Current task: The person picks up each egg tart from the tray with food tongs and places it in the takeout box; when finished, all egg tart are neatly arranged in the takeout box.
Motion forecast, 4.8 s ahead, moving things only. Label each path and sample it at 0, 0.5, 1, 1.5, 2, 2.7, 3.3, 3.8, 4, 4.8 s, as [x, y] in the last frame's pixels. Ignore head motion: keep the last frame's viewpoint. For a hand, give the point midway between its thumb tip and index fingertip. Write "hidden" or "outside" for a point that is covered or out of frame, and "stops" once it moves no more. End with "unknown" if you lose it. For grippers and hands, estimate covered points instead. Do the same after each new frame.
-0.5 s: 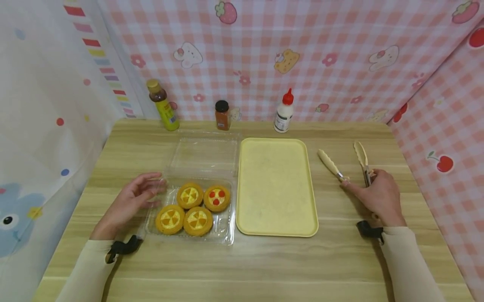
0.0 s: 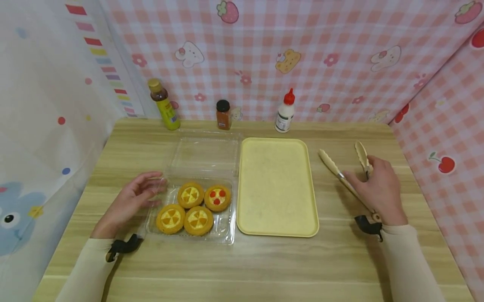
left hand: [163, 180] [163, 179] [163, 173] [161, 166] [166, 165] [165, 168] [157, 168] [157, 172] [156, 173] [158, 182]
right hand: [349, 164] [310, 159] [262, 163] [237, 162] [232, 165] [233, 171] [234, 176] [235, 175] [233, 177] [230, 191]

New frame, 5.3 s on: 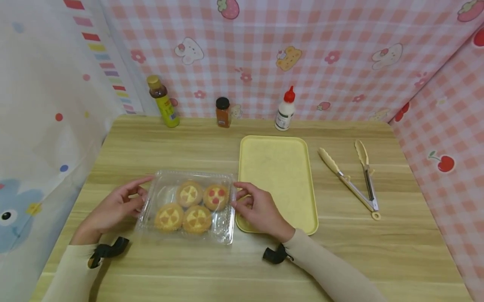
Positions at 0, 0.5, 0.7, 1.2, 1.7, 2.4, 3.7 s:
clear plastic takeout box: [190, 207] [192, 192] stops
left hand: [155, 186] [157, 179] [155, 182] [153, 194] [152, 197] [151, 202] [151, 206]
right hand: [232, 192] [232, 188] [232, 191] [233, 197] [232, 200] [232, 202] [229, 219]

